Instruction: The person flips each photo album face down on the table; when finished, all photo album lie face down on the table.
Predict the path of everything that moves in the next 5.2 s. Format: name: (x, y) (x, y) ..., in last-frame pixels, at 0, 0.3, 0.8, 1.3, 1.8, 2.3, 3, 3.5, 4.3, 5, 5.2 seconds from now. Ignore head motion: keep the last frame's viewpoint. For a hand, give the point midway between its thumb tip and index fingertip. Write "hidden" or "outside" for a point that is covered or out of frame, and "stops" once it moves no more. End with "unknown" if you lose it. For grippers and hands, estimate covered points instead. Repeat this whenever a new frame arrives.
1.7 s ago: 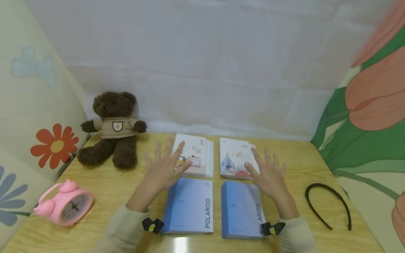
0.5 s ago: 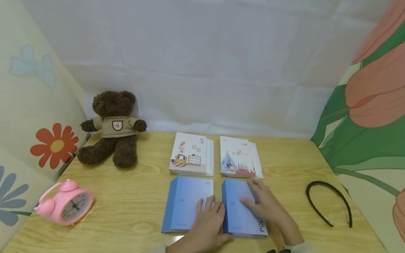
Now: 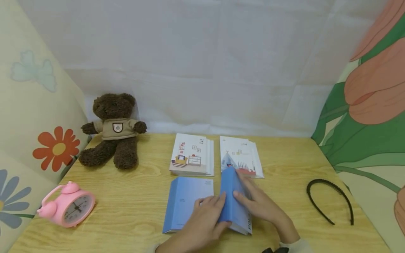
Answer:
blue Polaroid photo album: (237, 201) (237, 198) (242, 197) (243, 197) (252, 202) (250, 206) stops
blue Polaroid photo album: (189, 204) (189, 204) (189, 204) (189, 204) (189, 204) (189, 204) (191, 205) (189, 205) (187, 196) (188, 196) (192, 195)
left hand: (215, 206) (221, 204) (223, 205) (231, 212) (228, 211) (227, 213) (162, 209) (163, 212) (173, 198) (183, 210) (176, 206)
right hand: (223, 179) (231, 176) (235, 174) (235, 175) (248, 184) (249, 193) (196, 180) (186, 185) (183, 171) (184, 171) (186, 172)

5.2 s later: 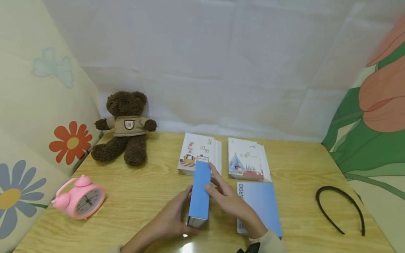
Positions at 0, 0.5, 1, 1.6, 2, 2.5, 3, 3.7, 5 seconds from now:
blue Polaroid photo album: (199, 194) (194, 203) stops
white photo album with blue tent picture: (248, 159) (248, 159) (248, 159) (249, 160) (248, 159) (238, 153) (247, 151) (248, 150) (248, 161)
left hand: (184, 204) (174, 211) (192, 189) (220, 169) (222, 168) (222, 154) (235, 152) (234, 165) (182, 146)
right hand: (195, 171) (194, 186) (212, 170) (239, 145) (236, 146) (227, 133) (239, 127) (242, 129) (210, 135)

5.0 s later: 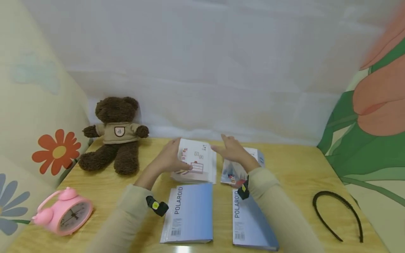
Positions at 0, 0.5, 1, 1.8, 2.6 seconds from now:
white photo album with furniture picture and peach spine: (194, 162) (193, 162) (186, 159) (200, 152) (200, 152)
left hand: (176, 153) (171, 171) (163, 162) (185, 154) (182, 165)
right hand: (205, 140) (189, 149) (180, 145) (194, 128) (197, 133)

